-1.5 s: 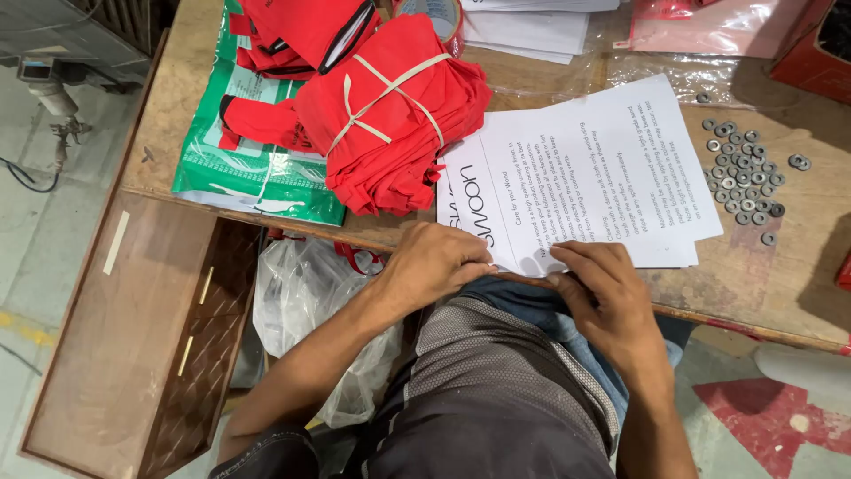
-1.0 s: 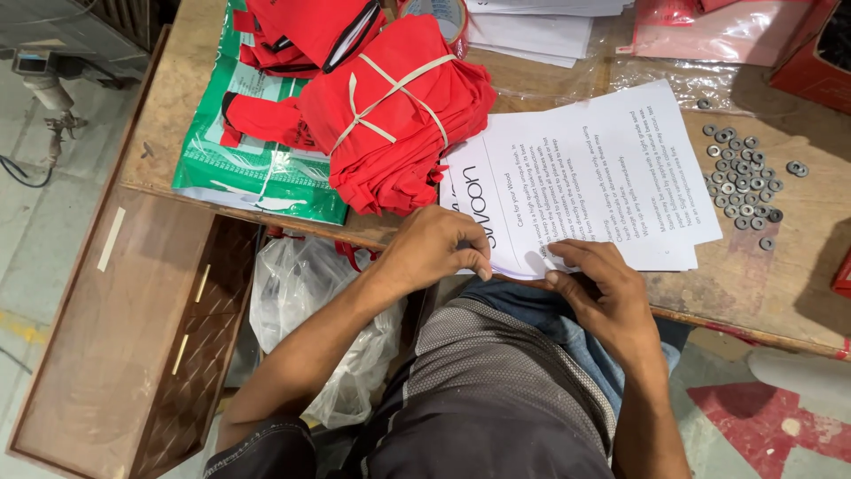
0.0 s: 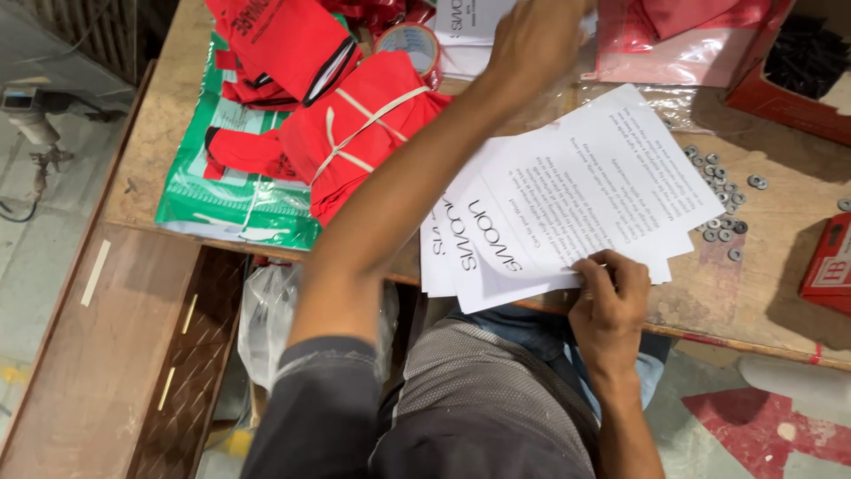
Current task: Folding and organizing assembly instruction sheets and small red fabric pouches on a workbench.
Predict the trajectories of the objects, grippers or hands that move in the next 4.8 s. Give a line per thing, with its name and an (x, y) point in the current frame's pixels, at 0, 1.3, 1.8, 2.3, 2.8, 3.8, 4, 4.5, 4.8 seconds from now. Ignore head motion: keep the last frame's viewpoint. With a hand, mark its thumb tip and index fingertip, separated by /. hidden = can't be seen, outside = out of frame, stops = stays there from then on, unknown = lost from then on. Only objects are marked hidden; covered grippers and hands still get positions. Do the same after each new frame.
white Swoon care instruction sheet: (585, 197) (580, 199) (585, 200) (584, 204) (617, 241) (618, 233) (595, 223) (640, 210) (589, 186)
white Swoon assembly diagram sheet: (485, 16) (472, 17) (475, 9) (509, 2) (590, 217) (564, 249) (536, 240) (640, 201) (589, 180)
left hand: (576, 29)/(585, 5) outside (555, 12)/(547, 4) outside (513, 317)/(555, 287) (464, 269)/(455, 224) (447, 269)/(438, 230) (449, 193)/(432, 184) (457, 195)/(434, 147)
right hand: (592, 277)/(583, 263) (583, 281)/(573, 266) (581, 280)/(575, 265) (589, 285)/(579, 270) (584, 283)/(592, 273) (544, 330)/(537, 312) (646, 302)/(712, 281) (753, 225)/(771, 206) (689, 199)/(709, 168)

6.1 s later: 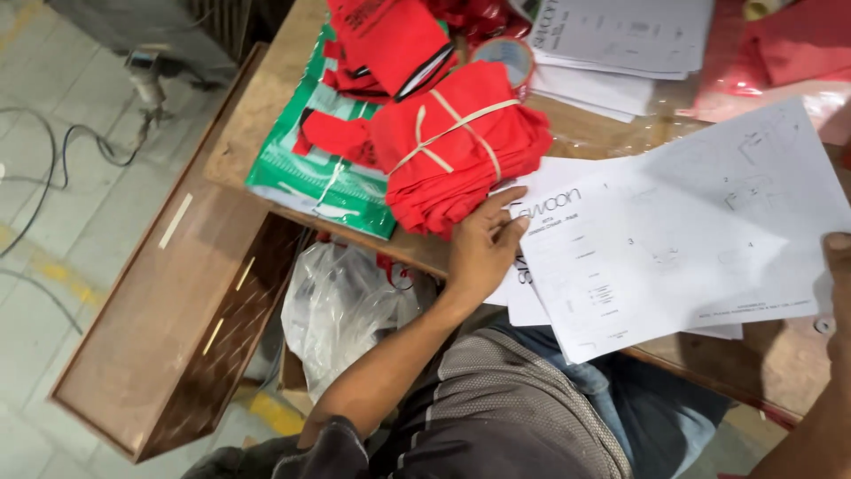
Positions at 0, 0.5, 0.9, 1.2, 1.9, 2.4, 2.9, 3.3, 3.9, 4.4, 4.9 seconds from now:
white Swoon care instruction sheet: hidden hidden hidden (595, 277) (596, 271) (595, 269) (601, 272) (605, 273) (601, 273) (721, 239) (654, 298)
left hand: (524, 223)/(520, 191) (523, 224)/(519, 198) (518, 220)/(520, 203) (521, 218)/(521, 196) (527, 221)/(528, 199) (532, 197)/(530, 161) (540, 214)/(562, 180) (599, 212)/(624, 176) (594, 225)/(648, 200) (631, 215)/(659, 208) (579, 245)/(603, 253)

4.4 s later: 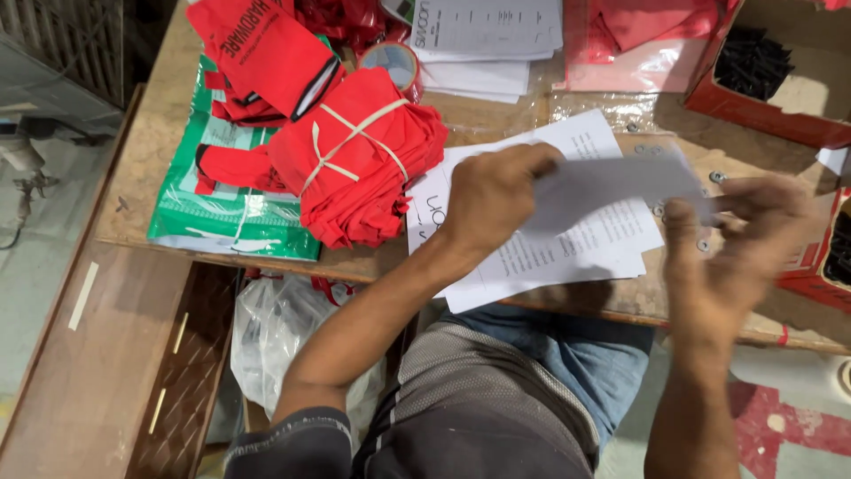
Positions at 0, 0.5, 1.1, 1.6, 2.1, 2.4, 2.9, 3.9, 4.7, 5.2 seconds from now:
white Swoon care instruction sheet: (612, 189) (575, 255) (591, 243) (571, 261) (575, 265) (579, 272) (570, 276) (567, 272) (578, 228) (574, 200)
red fabric hardware pouch: (239, 168) (239, 168) (239, 168) (239, 168) (239, 168) (239, 168) (239, 168) (239, 168) (170, 146) (528, 210)
left hand: (536, 184)/(558, 173) (501, 221)/(523, 224) (536, 243)/(525, 182) (545, 255)/(541, 246) (526, 262)/(540, 246) (531, 271)/(534, 257) (540, 273)/(541, 246) (455, 242)/(452, 227) (152, 161)/(156, 163) (478, 220)/(461, 188)
right hand: (651, 212)/(674, 202) (647, 240)/(632, 232) (635, 211)/(644, 181) (576, 239)/(577, 212) (587, 252)/(590, 235) (589, 243)/(584, 239) (582, 241)/(587, 239) (588, 292)/(599, 275) (601, 257)/(607, 235) (545, 242)/(541, 243)

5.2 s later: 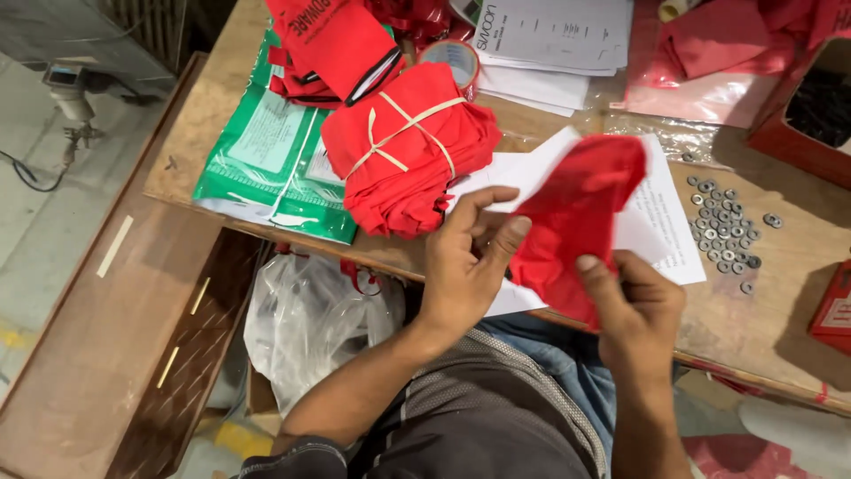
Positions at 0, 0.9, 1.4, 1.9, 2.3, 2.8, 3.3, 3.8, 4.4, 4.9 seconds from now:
white Swoon care instruction sheet: (625, 220) (698, 230) (796, 209) (692, 262) (669, 274) (628, 224) (641, 195) (743, 220) (625, 284) (598, 275)
red fabric hardware pouch: (578, 224) (617, 195) (641, 191) (664, 186) (665, 171) (566, 161) (565, 170) (560, 182) (562, 181) (556, 166)
left hand: (528, 226)/(514, 191) (568, 291)/(577, 240) unknown
right hand: (588, 258)/(583, 259) (624, 254)/(636, 254) (737, 279)/(742, 269) (639, 295)/(641, 289) (607, 289)/(621, 274) (563, 285)/(580, 250) (624, 226)/(622, 224) (697, 247)/(724, 229) (618, 315)/(638, 291) (600, 297)/(627, 274)

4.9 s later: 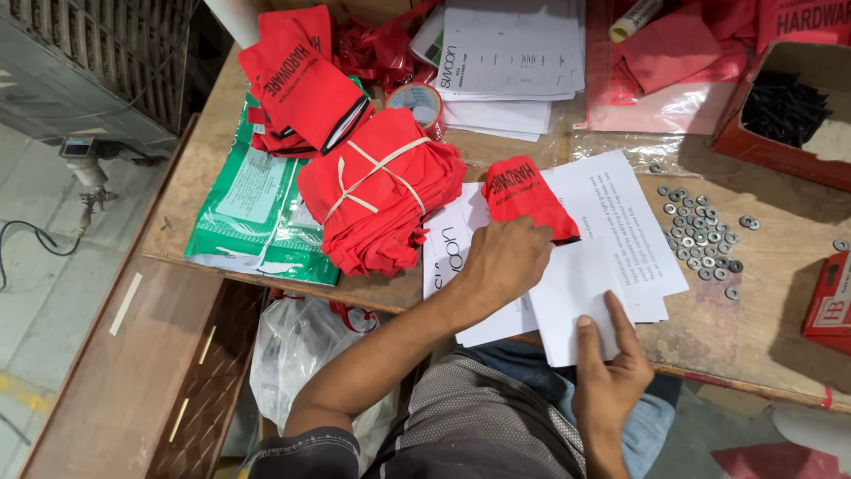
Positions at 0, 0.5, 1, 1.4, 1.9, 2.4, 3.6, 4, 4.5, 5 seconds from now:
white Swoon care instruction sheet: (581, 299) (558, 297) (568, 291) (531, 299) (535, 314) (559, 300) (627, 317) (632, 314) (642, 333) (660, 315)
red fabric hardware pouch: (528, 200) (511, 184) (525, 191) (511, 194) (527, 200) (538, 185) (577, 217) (585, 218) (575, 226) (587, 226)
left hand: (546, 246)/(535, 248) (562, 230)/(569, 220) (558, 236)/(562, 227) (549, 228)/(543, 224) (548, 265)/(552, 259) (504, 242)/(503, 225) (576, 313)/(593, 283) (580, 314)/(517, 233) (594, 322)/(604, 297) (578, 339)/(591, 321)
right hand: (585, 321)/(608, 296) (569, 323)/(575, 295) (568, 317)/(585, 292) (538, 328)/(534, 300) (539, 322)/(544, 290) (571, 318)/(594, 290) (614, 320)/(620, 309) (621, 318)/(625, 309) (617, 344)/(602, 330) (635, 319)/(644, 300)

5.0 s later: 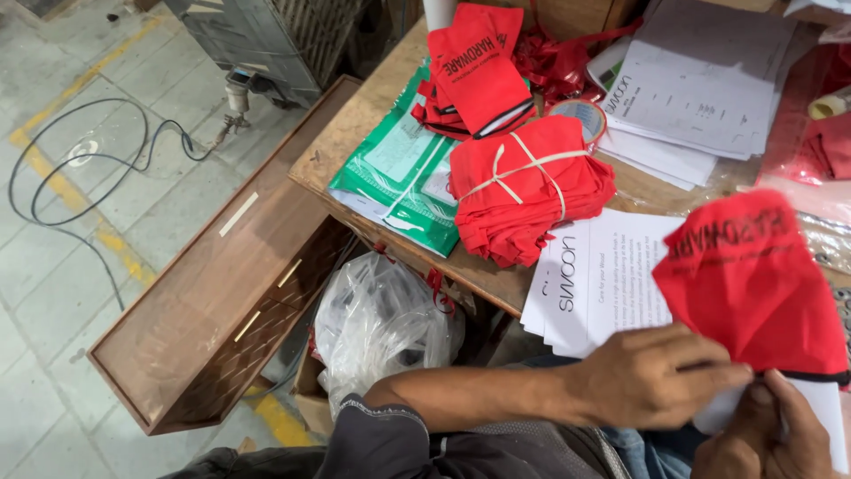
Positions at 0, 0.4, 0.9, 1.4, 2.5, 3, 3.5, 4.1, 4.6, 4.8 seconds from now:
white Swoon care instruction sheet: (791, 406) (777, 420) (760, 405) (728, 396) (728, 384) hidden hidden hidden hidden hidden
red fabric hardware pouch: (751, 286) (769, 295) (780, 277) (736, 275) (721, 290) (768, 298) (723, 300) (553, 63) (516, 90) (516, 90)
left hand: (713, 388)/(746, 373) (703, 366)/(706, 326) (733, 364)/(787, 341) (713, 355)/(749, 337) (688, 359)/(734, 349) (726, 390)/(752, 363) (685, 359)/(692, 294) (533, 85)/(509, 72) (576, 265)/(585, 242) (558, 234)/(557, 184)
right hand: (757, 399)/(777, 384) (783, 408)/outside (732, 401)/outside (713, 438)/(717, 396) (699, 405)/(711, 386) (759, 383)/(757, 384) (731, 379)/(738, 372) (750, 399)/(751, 402) (715, 384)/(723, 380) (672, 353)/(682, 336)

